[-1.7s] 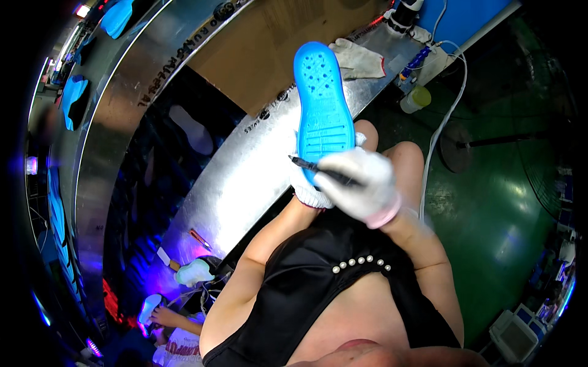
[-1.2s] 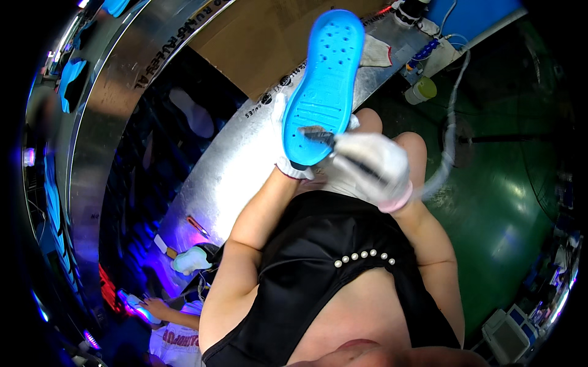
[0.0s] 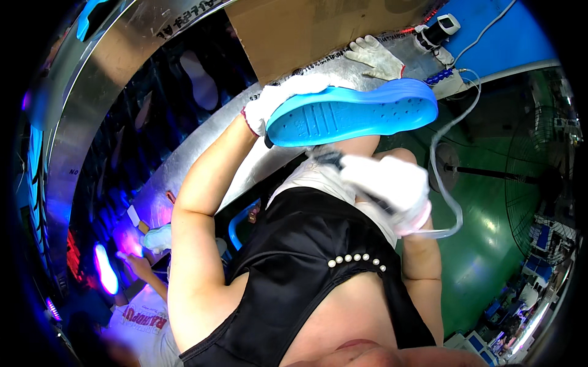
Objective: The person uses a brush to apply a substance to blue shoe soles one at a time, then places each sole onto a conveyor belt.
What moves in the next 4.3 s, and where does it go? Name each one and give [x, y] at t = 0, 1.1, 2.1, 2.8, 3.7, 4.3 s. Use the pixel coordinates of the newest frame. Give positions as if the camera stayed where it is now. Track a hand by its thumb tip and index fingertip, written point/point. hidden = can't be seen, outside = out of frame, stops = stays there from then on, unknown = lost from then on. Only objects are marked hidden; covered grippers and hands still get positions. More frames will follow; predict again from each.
black brush with feed tube: [356, 179] [390, 151] [377, 169] [371, 134] [386, 127] [405, 83]
blue shoe sole: [351, 114] [342, 101] [324, 68] [339, 67] [324, 69] [281, 107]
left hand: [327, 78]/[349, 92] [296, 73]/[314, 70] [279, 47]/[339, 64] [276, 68]/[357, 69] [268, 82]/[331, 72] [213, 131]/[303, 115]
right hand: [364, 181]/[350, 165] [392, 163]/[381, 149] [377, 165]/[381, 155] [360, 133]/[375, 130] [374, 129]/[375, 116] [434, 91]/[419, 80]

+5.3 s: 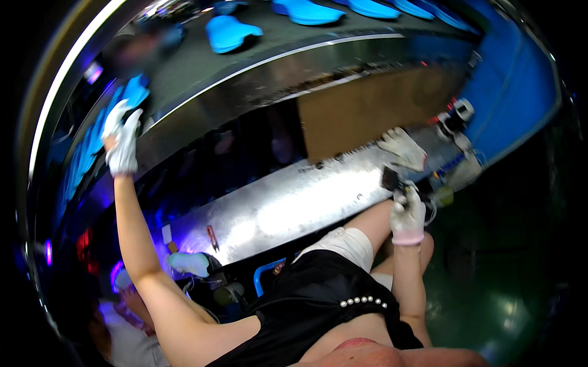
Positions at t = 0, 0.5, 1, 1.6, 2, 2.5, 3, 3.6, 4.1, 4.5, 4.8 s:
black brush with feed tube: [401, 186] [420, 192] [399, 195] [373, 184] [341, 224] [360, 220] [335, 236] [338, 242] [349, 244] [371, 231] [377, 219]
blue shoe sole: [131, 96] [327, 193] [333, 189] [358, 192] [350, 176] [347, 170] [366, 180] [368, 198] [359, 197] [354, 191] [352, 184]
left hand: [134, 117]/[129, 109] [324, 234]/[323, 227] [311, 185]/[348, 196] [323, 187]/[358, 184] [325, 184]/[362, 184] [314, 153]/[362, 164] [334, 146]/[370, 170] [348, 161]/[355, 169] [339, 177]/[356, 167] [329, 179]/[346, 161] [326, 163]/[338, 153]
right hand: [409, 188]/[405, 181] [424, 190]/[422, 186] [403, 191]/[403, 188] [367, 189]/[372, 179] [348, 218]/[348, 209] [355, 223]/[358, 211] [347, 241]/[338, 228] [345, 248]/[335, 235] [355, 246]/[346, 233] [367, 238]/[360, 228] [373, 236]/[364, 228]

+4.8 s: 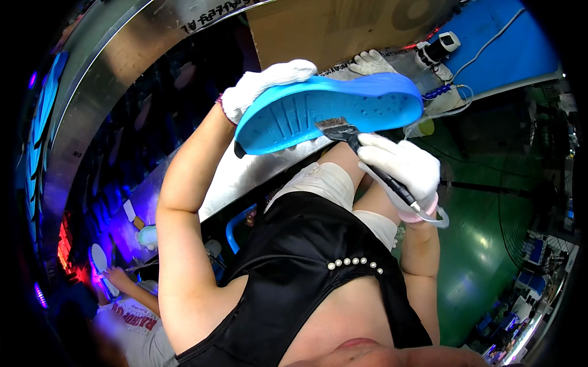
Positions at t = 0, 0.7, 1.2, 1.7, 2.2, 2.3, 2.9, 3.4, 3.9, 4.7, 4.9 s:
black brush with feed tube: [369, 158] [376, 183] [370, 162] [356, 145] [374, 140] [365, 130] [411, 131] [385, 132] [356, 152] [338, 159] [356, 140]
blue shoe sole: [328, 113] [292, 87] [120, 0] stops
blue shoe sole: hidden hidden hidden hidden [64, 71] [57, 85] [306, 106] [317, 116] [316, 110] [316, 93] [316, 93]
left hand: [297, 89]/[310, 76] [226, 52]/[277, 66] [123, 32]/outside unknown
right hand: [365, 179]/[355, 170] [373, 191]/[373, 174] [355, 168]/[364, 151] [345, 154]/[350, 133] [366, 144]/[367, 132] [366, 138]/[366, 128] [411, 128]/[408, 121] [385, 131]/[383, 128] [339, 141]/[342, 129] [333, 153]/[341, 139] [343, 142]/[352, 131]

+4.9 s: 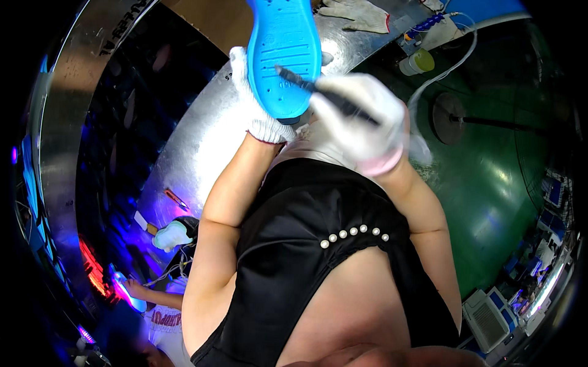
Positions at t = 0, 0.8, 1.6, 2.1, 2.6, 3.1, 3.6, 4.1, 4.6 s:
black brush with feed tube: [329, 95] [335, 98] [357, 109] [365, 106] [331, 127] [375, 114] [364, 95] [391, 72] [385, 76]
blue shoe sole: [285, 48] [342, 62] [328, 61] [316, 59] [324, 47] [94, 54] hidden hidden hidden
blue shoe sole: hidden hidden hidden hidden hidden hidden [28, 196] [147, 82] [281, 80]
left hand: [226, 54]/[293, 34] [285, 91]/[301, 36] [279, 88]/[300, 39] [264, 82]/[283, 36] [263, 70]/[274, 20] unknown
right hand: [314, 101]/[320, 86] [333, 112]/[321, 97] [354, 118]/[343, 101] [370, 119]/[362, 104] [337, 136]/[325, 122] [368, 143]/[379, 107] [369, 96]/[362, 82] [390, 73]/[392, 66] [394, 73]/[386, 69]

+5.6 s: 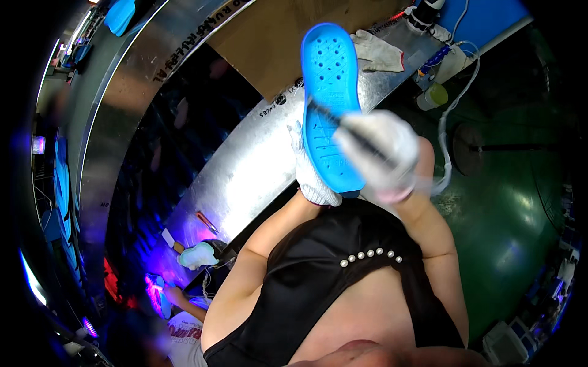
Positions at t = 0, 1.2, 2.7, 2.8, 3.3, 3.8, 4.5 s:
black brush with feed tube: [351, 134] [332, 194] [377, 171] [384, 181] [391, 171] [380, 158] [372, 152]
blue shoe sole: [119, 16] [119, 16] [119, 16] [119, 16] [119, 16] outside outside
blue shoe sole: [332, 108] [356, 128] [321, 113] [317, 112] [113, 74] [98, 51] [98, 51]
blue shoe sole: hidden hidden hidden hidden hidden [52, 174] [55, 159]
left hand: [300, 122]/[338, 109] [321, 88]/[351, 100] [266, 108]/[279, 81] [260, 108]/[286, 88] [72, 130]/[127, 52] outside [68, 165]/[63, 163]
right hand: [350, 143]/[346, 127] [338, 197]/[329, 188] [385, 180]/[377, 169] [388, 176]/[384, 167] [375, 179]/[382, 163] [376, 171]/[380, 153] [362, 157]/[366, 140]

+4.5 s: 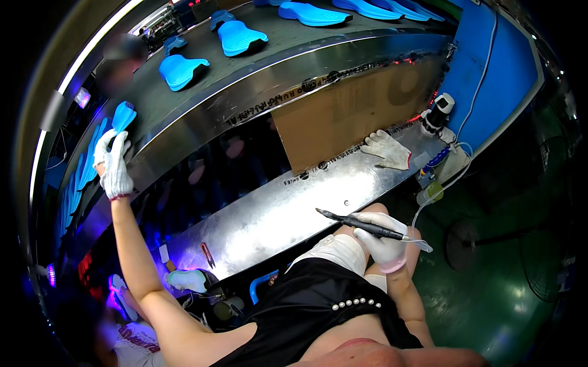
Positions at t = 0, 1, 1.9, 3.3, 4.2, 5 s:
black brush with feed tube: [363, 226] [385, 206] [380, 197] [352, 236] [372, 241] [379, 239]
blue shoe sole: [118, 127] [333, 193] [348, 190] [354, 202] [339, 195] [282, 178]
left hand: [117, 140]/[113, 135] [313, 191]/[349, 200] [317, 195]/[356, 192] [333, 178]/[351, 188] [306, 194]/[322, 172] [241, 177]/[273, 170]
right hand: [354, 229]/[360, 216] [390, 203]/[387, 202] [360, 208]/[364, 198] [352, 248]/[343, 234] [374, 240]/[368, 231] [364, 248]/[368, 236]

